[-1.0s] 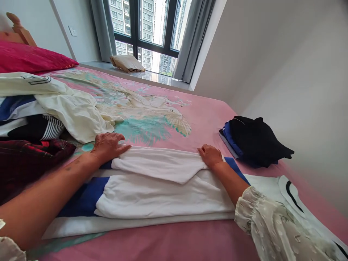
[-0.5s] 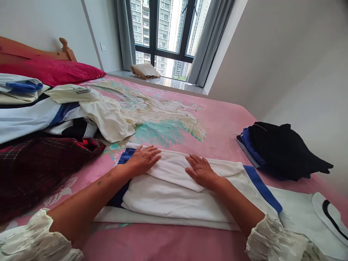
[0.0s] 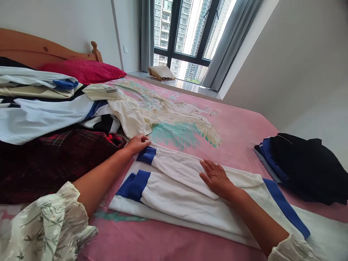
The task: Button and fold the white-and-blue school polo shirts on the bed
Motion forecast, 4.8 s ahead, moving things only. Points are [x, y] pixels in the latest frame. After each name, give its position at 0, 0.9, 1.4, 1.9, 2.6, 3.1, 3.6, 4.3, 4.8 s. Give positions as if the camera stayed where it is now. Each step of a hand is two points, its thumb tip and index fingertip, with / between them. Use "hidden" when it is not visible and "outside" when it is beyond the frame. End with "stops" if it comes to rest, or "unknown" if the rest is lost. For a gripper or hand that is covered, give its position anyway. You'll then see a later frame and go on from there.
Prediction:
white polo shirt with blue collar and cuffs: [198, 197] [186, 198] [186, 198] [186, 198] [194, 193] [211, 195] [222, 197] [230, 201] [224, 198]
left hand: [153, 143]/[149, 143] [127, 175]/[133, 162] [129, 176]/[134, 162] [131, 179]/[134, 163] [129, 172]/[135, 162] unknown
right hand: [201, 173]/[200, 162] [139, 170]/[143, 156] unknown

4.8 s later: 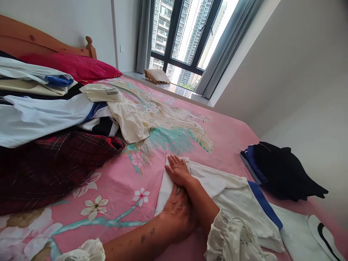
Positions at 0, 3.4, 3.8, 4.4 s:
white polo shirt with blue collar and cuffs: [220, 199] [300, 209] [287, 208] [254, 202]
left hand: [203, 212]/[206, 186] [271, 225]/[267, 211] [276, 255]/[275, 232] [246, 195]/[237, 176]
right hand: [165, 166]/[167, 156] [283, 229]/[266, 209] unknown

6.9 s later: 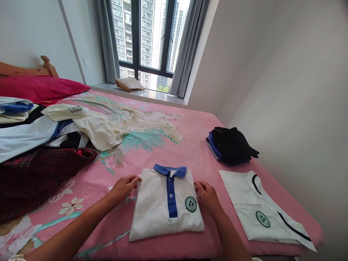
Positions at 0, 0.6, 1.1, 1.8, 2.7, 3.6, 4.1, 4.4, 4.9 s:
left hand: [143, 178]/[141, 183] [145, 175]/[142, 182] [145, 176]/[138, 182] [141, 179]/[140, 184] [142, 178]/[135, 185] [142, 174]/[136, 180] [141, 185]/[134, 194] [139, 186]/[130, 195] [139, 193]/[132, 201]
right hand: [196, 183]/[194, 187] [191, 177]/[193, 182] [193, 175]/[194, 181] [192, 185]/[196, 192] [195, 179]/[196, 186] [192, 173]/[194, 178] [196, 186]/[198, 193] [197, 187]/[199, 196] [196, 190]/[199, 199]

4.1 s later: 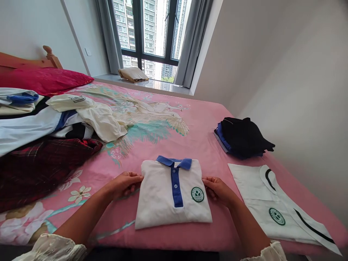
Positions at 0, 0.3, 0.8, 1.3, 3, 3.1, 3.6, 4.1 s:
left hand: [145, 177]/[139, 185] [143, 178]/[135, 186] [144, 185]/[137, 192] [143, 195]/[133, 203] [141, 183]/[137, 196] [144, 175]/[140, 185] [142, 169]/[138, 171] [144, 166]/[142, 168]
right hand: [203, 179]/[205, 187] [204, 181]/[206, 190] [203, 184]/[207, 193] [209, 191]/[209, 201] [208, 190]/[210, 200] [205, 182]/[207, 191] [198, 171]/[199, 175] [199, 164]/[200, 170]

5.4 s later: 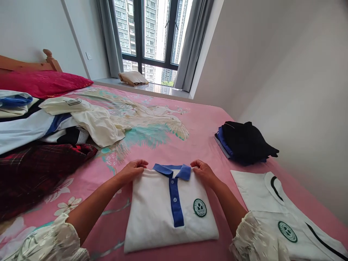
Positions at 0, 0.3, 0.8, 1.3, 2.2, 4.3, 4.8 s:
white polo shirt with blue collar and cuffs: [170, 207] [171, 207] [172, 206] [173, 207] [168, 210] [167, 208] [190, 221]
left hand: [145, 170]/[150, 165] [146, 191]/[143, 187] [138, 232]/[130, 237] unknown
right hand: [194, 168]/[191, 166] [202, 177]/[201, 174] [210, 213]/[213, 223] [208, 215]/[209, 223] [183, 220]/[183, 199] [198, 198]/[204, 192] [239, 237]/[224, 214]

